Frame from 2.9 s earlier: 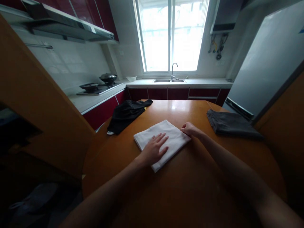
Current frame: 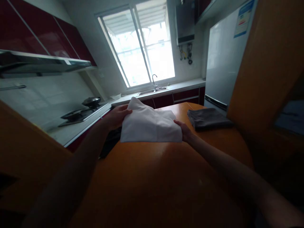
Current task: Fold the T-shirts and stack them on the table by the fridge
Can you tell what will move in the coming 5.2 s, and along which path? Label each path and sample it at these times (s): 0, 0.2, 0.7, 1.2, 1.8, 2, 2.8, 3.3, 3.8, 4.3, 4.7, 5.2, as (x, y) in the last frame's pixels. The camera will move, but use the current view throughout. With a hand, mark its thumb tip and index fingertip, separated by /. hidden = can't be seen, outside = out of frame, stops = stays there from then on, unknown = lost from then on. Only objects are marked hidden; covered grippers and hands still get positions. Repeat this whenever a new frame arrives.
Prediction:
folded white T-shirt: (150, 125) (175, 124) (191, 152) (184, 152) (209, 120) (211, 113) (209, 114) (208, 115) (205, 117) (205, 115) stops
left hand: (134, 111)/(136, 107) (154, 115)/(155, 109) (167, 142)/(167, 137) (168, 147)/(163, 136) (187, 119)/(182, 110) (193, 113)/(188, 106) (194, 112)/(190, 105) (194, 114)/(190, 107) (202, 113)/(198, 109) (212, 121)/(209, 117) (198, 110)/(197, 107) (192, 107)/(190, 104)
right hand: (173, 121)/(168, 122) (194, 116)/(191, 112) (207, 138)/(205, 132) (198, 139)/(196, 141) (226, 110)/(220, 111) (225, 105)/(220, 106) (218, 108)/(217, 105) (218, 109)/(217, 108) (206, 107)/(209, 104) (210, 108)/(212, 106) (210, 115)/(212, 112) (205, 118)/(207, 113)

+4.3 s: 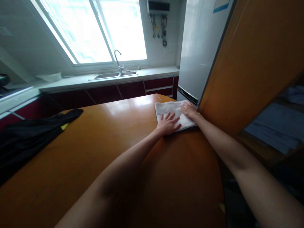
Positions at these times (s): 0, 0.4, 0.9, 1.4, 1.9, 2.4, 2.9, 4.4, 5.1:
black Nike T-shirt: (31, 136) (31, 136) (31, 136) (31, 136) (31, 136) (31, 136) (31, 136) (34, 145) (34, 144)
left hand: (182, 125)/(180, 118) (168, 108)/(167, 103) (160, 104)/(158, 100) (111, 134)/(111, 128) (101, 169)/(104, 156) (105, 171)/(108, 158) (94, 163)/(96, 151) (19, 177)/(14, 173) (17, 180)/(17, 172)
right hand: (181, 106)/(184, 103) (180, 115)/(183, 111) (175, 121)/(177, 113) (135, 142)/(139, 132) (107, 168)/(111, 152) (109, 169)/(113, 155) (110, 168)/(114, 155) stops

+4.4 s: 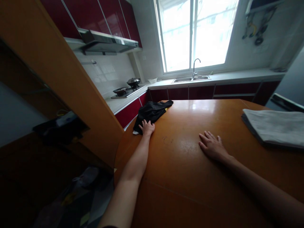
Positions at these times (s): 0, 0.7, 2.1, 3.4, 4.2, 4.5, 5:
black Nike T-shirt: (152, 112) (151, 112) (158, 112) (188, 118) (192, 116) (195, 121) (197, 120)
left hand: (153, 124)/(150, 121) (152, 125)/(151, 121) (158, 119)/(154, 117) (192, 133)/(197, 130) (183, 125)/(182, 126) (186, 130)/(189, 129) (184, 128)/(185, 126)
right hand: (200, 142)/(200, 135) (200, 142)/(200, 135) (200, 141)/(199, 135) (198, 140)/(195, 135) (208, 134)/(208, 130) (215, 130)/(215, 126) (214, 130)/(211, 131)

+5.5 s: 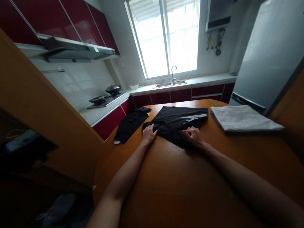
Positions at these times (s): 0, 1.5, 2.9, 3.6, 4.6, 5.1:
black Nike T-shirt: (176, 123) (180, 136) (178, 137) (177, 137) (174, 136) (175, 136)
left hand: (157, 130)/(154, 124) (154, 143)/(165, 137) (153, 142)/(156, 139) (138, 135)/(140, 134) (152, 142)/(152, 136) (137, 138)/(135, 133)
right hand: (182, 132)/(183, 136) (195, 156)/(184, 151) (190, 162)/(181, 158) (187, 173)/(177, 163) (199, 150)/(200, 138) (207, 140)/(207, 133)

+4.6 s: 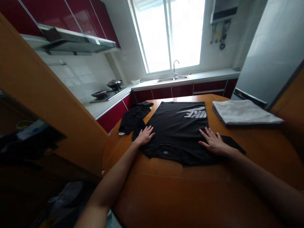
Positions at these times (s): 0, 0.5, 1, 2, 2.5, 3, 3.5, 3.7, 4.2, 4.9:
black Nike T-shirt: (176, 129) (176, 128) (179, 128) (179, 128) (178, 139) (177, 139) (178, 138) (177, 139) (180, 140) (178, 135)
left hand: (154, 134)/(154, 129) (140, 130)/(138, 126) (141, 131)/(139, 125) (161, 136)/(163, 130) (160, 148)/(162, 140) (164, 135)/(165, 132) (164, 135)/(165, 131) (165, 136)/(165, 130) (167, 138)/(167, 130) (222, 190)/(234, 176)
right hand: (199, 141)/(200, 131) (208, 132)/(208, 126) unknown

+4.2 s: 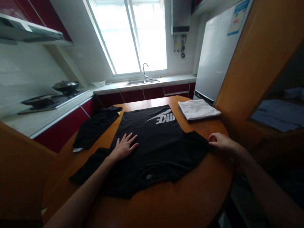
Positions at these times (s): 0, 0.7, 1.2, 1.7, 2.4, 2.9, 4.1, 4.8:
black Nike T-shirt: (149, 143) (147, 139) (147, 139) (144, 138) (143, 138) (146, 137) (147, 141) (147, 141)
left hand: (138, 144)/(137, 135) (186, 180)/(194, 164) (178, 155)/(179, 144) (180, 159)/(181, 146) (179, 157)/(180, 146) (183, 176)/(188, 173) (177, 155)/(179, 144) (164, 147)/(170, 139)
right hand: (209, 140)/(209, 138) (169, 135)/(171, 127) (177, 128)/(178, 122) (203, 138)/(206, 141) (209, 135)/(211, 135) (207, 140)/(207, 137) (191, 146)/(190, 134) (183, 165)/(175, 150)

